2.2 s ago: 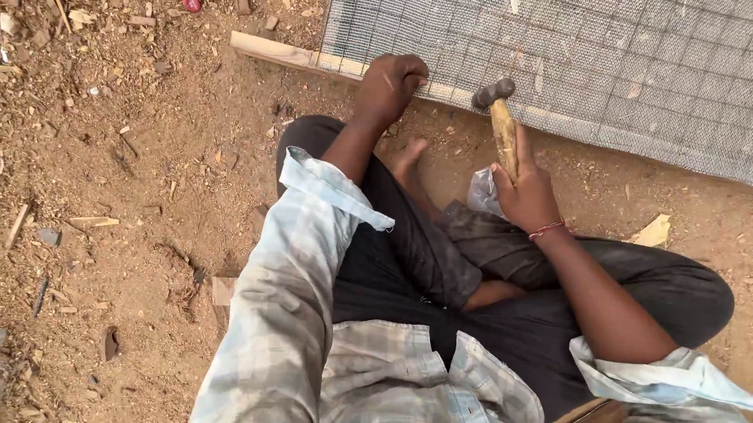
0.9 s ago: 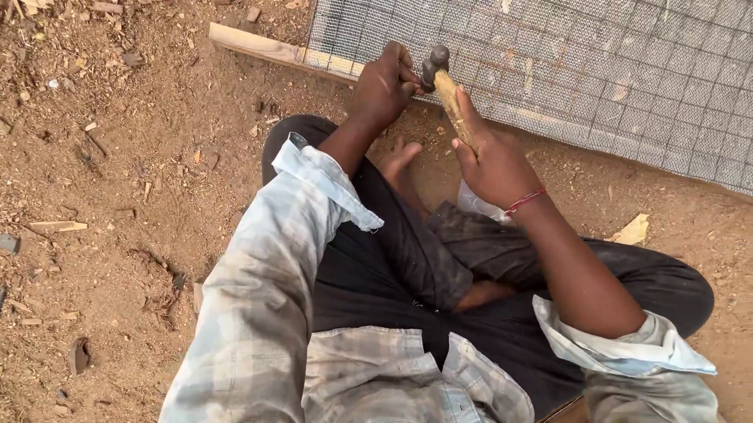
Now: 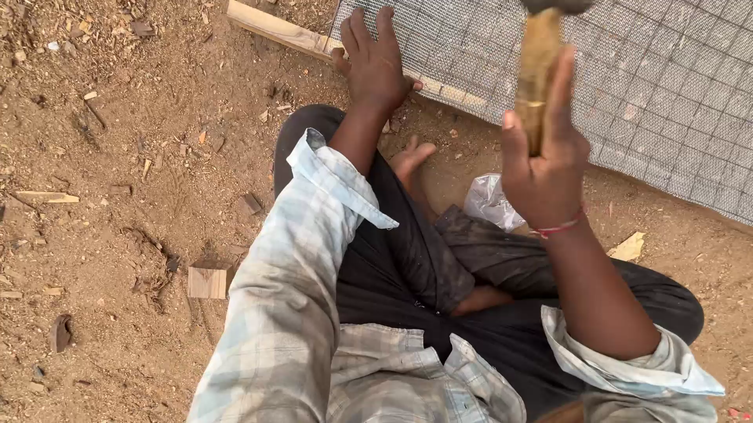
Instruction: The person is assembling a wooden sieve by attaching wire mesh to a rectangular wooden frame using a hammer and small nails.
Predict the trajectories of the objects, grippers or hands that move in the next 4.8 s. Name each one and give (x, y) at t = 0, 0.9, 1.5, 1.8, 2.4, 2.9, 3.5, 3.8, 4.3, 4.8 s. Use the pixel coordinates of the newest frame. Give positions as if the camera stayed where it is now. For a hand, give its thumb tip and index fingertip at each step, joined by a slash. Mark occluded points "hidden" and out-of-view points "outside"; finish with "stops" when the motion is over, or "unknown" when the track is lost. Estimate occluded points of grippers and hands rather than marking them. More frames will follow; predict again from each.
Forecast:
wooden-handled ball-peen hammer: (538, 61) (546, 45) (515, 29) (505, 54) (528, 52) (554, 131) (607, 174) (606, 177) (596, 171) (599, 167)
wooden sieve frame with wire mesh: (559, 76) (559, 76) (559, 76) (559, 76) (559, 76) (568, 86) (580, 89) stops
left hand: (419, 81)/(388, 10) (422, 82)/(392, 9) (422, 85)/(391, 13) (423, 81)/(393, 10) (423, 81)/(392, 11) (446, 87)/(459, 53) (479, 205)/(476, 205) (475, 206)/(474, 205) (508, 181)/(511, 179) (510, 112)/(514, 109)
right hand: (508, 117)/(558, 60) (521, 109)/(560, 41) (505, 96)/(531, 25) (518, 123)/(517, 55) (503, 115)/(530, 60) (542, 184)/(567, 130) (585, 212)/(621, 171) (587, 216)/(623, 172) (577, 211)/(608, 170) (577, 208)/(611, 169)

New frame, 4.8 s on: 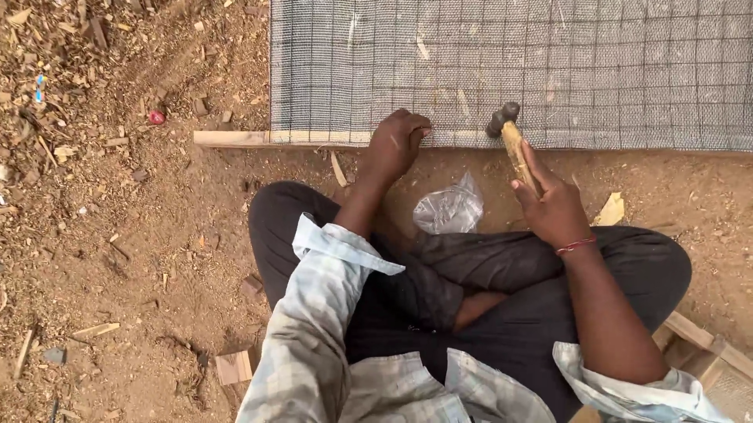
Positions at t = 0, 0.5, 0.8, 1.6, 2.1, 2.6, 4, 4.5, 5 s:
wooden-handled ball-peen hammer: (514, 143) (513, 141) (513, 141) (457, 138) (464, 133) (468, 128) (458, 136) (481, 142) (495, 148)
left hand: (425, 128)/(429, 125) (427, 127)/(433, 126) (428, 126)/(432, 127) (424, 129)/(410, 107) (422, 130)/(409, 108) (421, 137)/(409, 100) (422, 138)/(411, 106) (414, 140)/(413, 111) (440, 211)/(442, 210)
right hand: (514, 184)/(525, 141) (511, 183)/(524, 137) (511, 182)/(522, 136) (466, 177)/(467, 131) (468, 176)/(482, 129) (469, 173)/(483, 127) (464, 176)/(472, 129) (487, 183)/(489, 139) (493, 187)/(503, 142)

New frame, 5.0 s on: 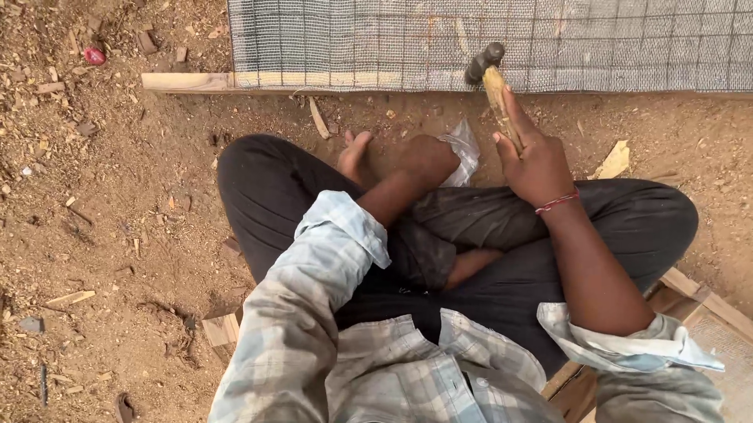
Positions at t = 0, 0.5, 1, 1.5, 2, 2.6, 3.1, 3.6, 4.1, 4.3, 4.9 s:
wooden-handled ball-peen hammer: (498, 93) (505, 93) (571, 84) (584, 83) (563, 80) (543, 82) (598, 67) (575, 79) (548, 78) (677, 71) (586, 73)
left hand: (437, 165)/(438, 164) (428, 153)/(427, 159) (462, 92)/(468, 84) (486, 70)/(488, 68) (480, 72)/(486, 70) (479, 73)/(467, 54) (479, 83)/(466, 45) (466, 94)/(467, 55) (465, 89)/(462, 50) (465, 90)/(460, 52) (447, 82)/(442, 46)
right hand: (494, 138)/(507, 85) (503, 139)/(518, 85) (549, 120)/(588, 68) (564, 112)/(602, 65) (544, 120)/(580, 70) (532, 128)/(563, 74) (561, 128)/(616, 77) (560, 131)/(616, 88) (538, 126)/(577, 73) (597, 127)/(694, 90) (546, 122)/(597, 72)

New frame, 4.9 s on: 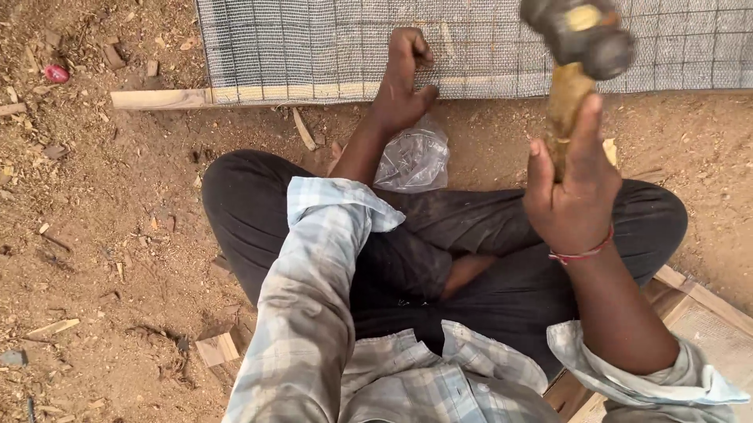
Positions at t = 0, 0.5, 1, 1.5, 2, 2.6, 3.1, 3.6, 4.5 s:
wooden-handled ball-peen hammer: (571, 88) (587, 96) (517, 111) (508, 114) (527, 116) (659, 111) (695, 119) (693, 95) (625, 111)
left hand: (432, 88)/(425, 53) (425, 77)/(423, 45) (432, 131)/(431, 130) (407, 157)/(406, 161) (414, 164)/(417, 159) (553, 88)/(561, 87) (570, 81)/(573, 81) (573, 85)/(572, 83) (561, 86)/(558, 57)
right hand: (532, 137)/(581, 90) (528, 140)/(589, 102) (504, 146)/(535, 93) (501, 150)/(528, 95) (519, 154)/(542, 104) (643, 125)/(682, 95) (692, 121)/(723, 100) (683, 132)/(732, 76) (628, 154)/(648, 103)

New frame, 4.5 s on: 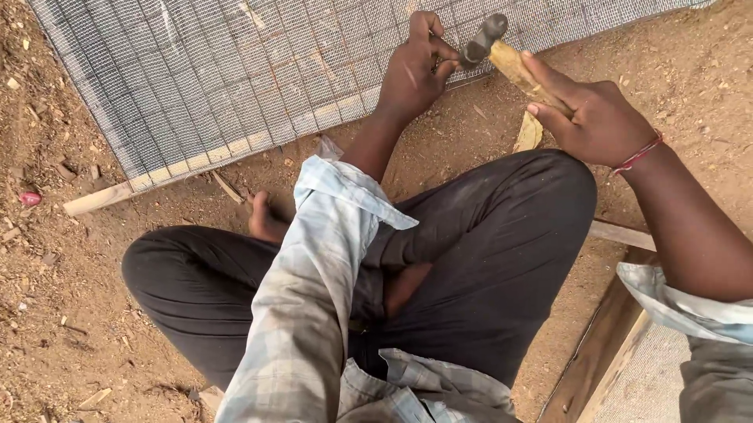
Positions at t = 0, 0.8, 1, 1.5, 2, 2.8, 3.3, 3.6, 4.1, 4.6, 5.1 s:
wooden-handled ball-peen hammer: (515, 68) (567, 42) (664, 34) (682, 40) (670, 45) (569, 28) (657, 40) (526, 61) (549, 79) outside outside
wooden sieve frame with wire mesh: (277, 68) (277, 68) (277, 68) (277, 68) (277, 68) (277, 68) (277, 68) (277, 68) (277, 68) (277, 68) outside
left hand: (458, 58)/(439, 33) (466, 85)/(438, 38) (458, 82)/(436, 46) (460, 79)/(438, 44) (464, 82)/(438, 46) (459, 80)/(433, 45) (462, 83)/(432, 48) (462, 83)/(435, 46) (441, 83)/(453, 36) (444, 71)/(470, 31) (444, 71)/(467, 28)
right hand: (535, 111)/(535, 52) (554, 94)/(579, 36) (620, 81)/(690, 2) (617, 100)/(648, 49) (605, 102)/(663, 26) (561, 85)/(555, 13) (572, 92)/(605, 21) (538, 101)/(548, 38) (549, 125)/(588, 56) outside outside

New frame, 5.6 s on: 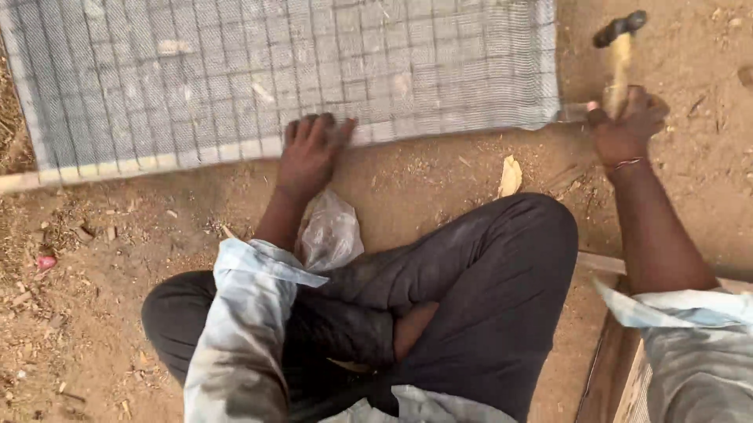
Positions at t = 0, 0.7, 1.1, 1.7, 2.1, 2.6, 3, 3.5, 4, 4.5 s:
wooden-handled ball-peen hammer: (619, 65) (660, 91) (545, 105) (540, 127) (544, 126) (546, 124) (544, 129) (545, 130) (526, 121) (482, 123)
wooden sieve frame with wire mesh: (288, 80) (287, 94) (296, 108) stops
left hand: (333, 150)/(355, 120) (348, 244)/(350, 238) (349, 237)/(350, 227) (348, 218)/(350, 213) (404, 152)/(403, 142) (428, 115)/(429, 110) (434, 103)/(431, 99) (436, 120)/(441, 123) (436, 122)/(437, 121) (435, 127)/(414, 104)
right hand: (594, 112)/(631, 90) (624, 144)/(648, 132) (517, 143)/(539, 122) (513, 144)/(527, 133) (542, 159)/(570, 113) (539, 151)/(561, 109) (539, 153)/(557, 109) (538, 154)/(556, 111) (527, 152)/(537, 101) (499, 156)/(491, 113)

